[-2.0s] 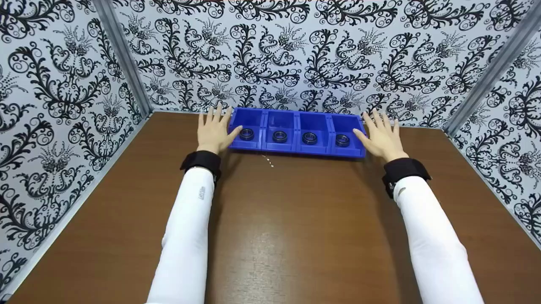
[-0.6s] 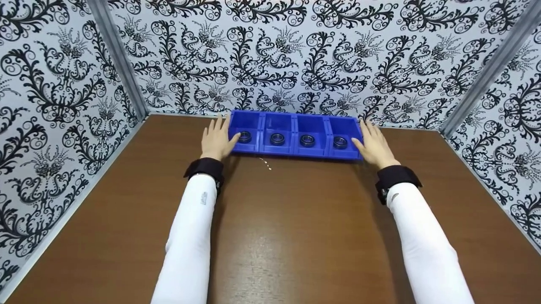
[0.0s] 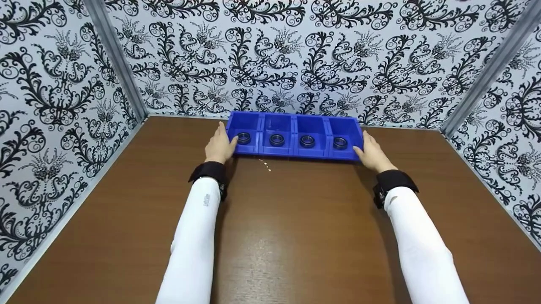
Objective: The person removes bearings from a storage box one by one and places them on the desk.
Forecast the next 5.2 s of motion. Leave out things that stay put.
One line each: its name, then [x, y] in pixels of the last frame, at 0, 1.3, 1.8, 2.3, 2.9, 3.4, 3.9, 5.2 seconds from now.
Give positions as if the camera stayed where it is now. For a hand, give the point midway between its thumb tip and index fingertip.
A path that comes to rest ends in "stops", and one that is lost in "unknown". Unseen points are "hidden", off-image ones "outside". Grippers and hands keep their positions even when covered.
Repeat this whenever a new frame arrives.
blue four-compartment storage box: [294, 136] [294, 135] [295, 136] [294, 138] [295, 141] [294, 144] [294, 148] [294, 158]
left hand: [230, 131] [228, 136] [228, 137] [228, 139] [228, 142] [227, 145] [225, 149] [220, 161]
right hand: [362, 141] [364, 143] [364, 144] [365, 146] [366, 149] [367, 151] [368, 155] [372, 167]

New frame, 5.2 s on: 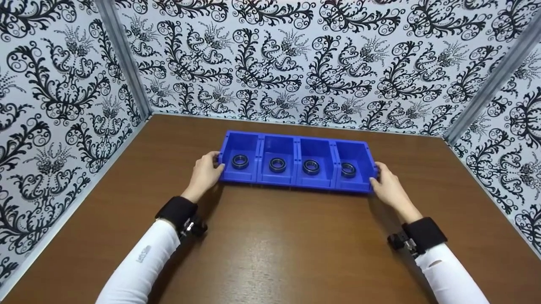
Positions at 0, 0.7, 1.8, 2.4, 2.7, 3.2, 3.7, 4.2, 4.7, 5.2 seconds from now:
blue four-compartment storage box: [298, 160] [298, 166] [298, 172] stops
left hand: [223, 161] [222, 167] [219, 174] stops
right hand: [375, 172] [377, 178] [380, 185] [381, 187] [381, 188] [380, 189] [378, 185] [370, 180] [359, 180] [352, 184]

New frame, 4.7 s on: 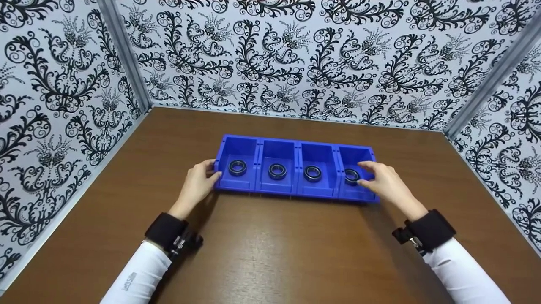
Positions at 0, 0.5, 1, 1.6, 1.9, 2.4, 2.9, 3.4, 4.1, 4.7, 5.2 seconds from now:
black and silver ball bearing: [351, 177] [351, 177] [351, 177] [351, 175] [351, 174] [350, 173] [350, 173] [349, 172] [351, 170] [352, 167] [354, 164]
right hand: [359, 174] [352, 178] [350, 180] [348, 178] [347, 176] [347, 178] [347, 178] [346, 178] [349, 175] [350, 171] [351, 170]

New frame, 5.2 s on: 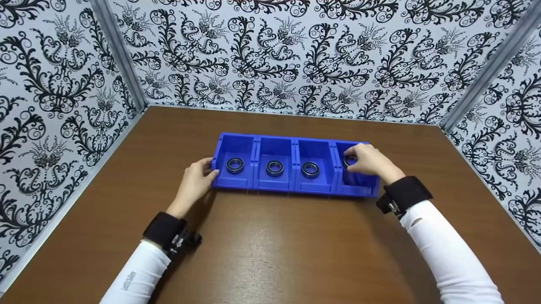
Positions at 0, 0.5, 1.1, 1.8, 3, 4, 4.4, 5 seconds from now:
black and silver ball bearing: [351, 160] [352, 157] [353, 155] [354, 154] [363, 161] [372, 174] [375, 180] [377, 190]
right hand: [348, 166] [348, 162] [349, 159] [350, 159] [357, 166] [365, 178] [367, 184] [370, 195]

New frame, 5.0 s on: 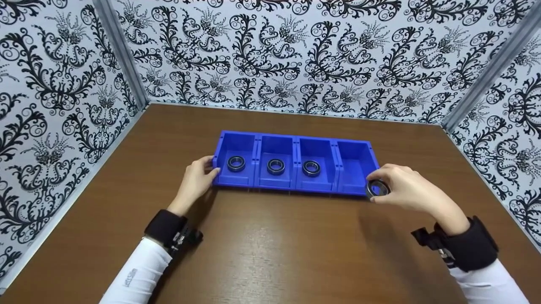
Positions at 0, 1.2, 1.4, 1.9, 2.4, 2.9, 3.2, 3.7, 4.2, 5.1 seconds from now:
black and silver ball bearing: [378, 189] [375, 214] [374, 219] [373, 226] [370, 234] [369, 239] [368, 241] stops
right hand: [371, 194] [368, 221] [367, 224] [366, 232] [364, 239] [363, 244] [362, 246] stops

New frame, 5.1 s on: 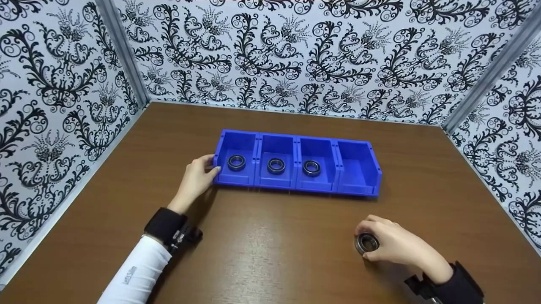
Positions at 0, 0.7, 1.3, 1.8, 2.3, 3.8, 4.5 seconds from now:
right hand: [361, 249] [360, 249] [360, 249] [361, 246] [363, 233] [350, 198] [340, 183]

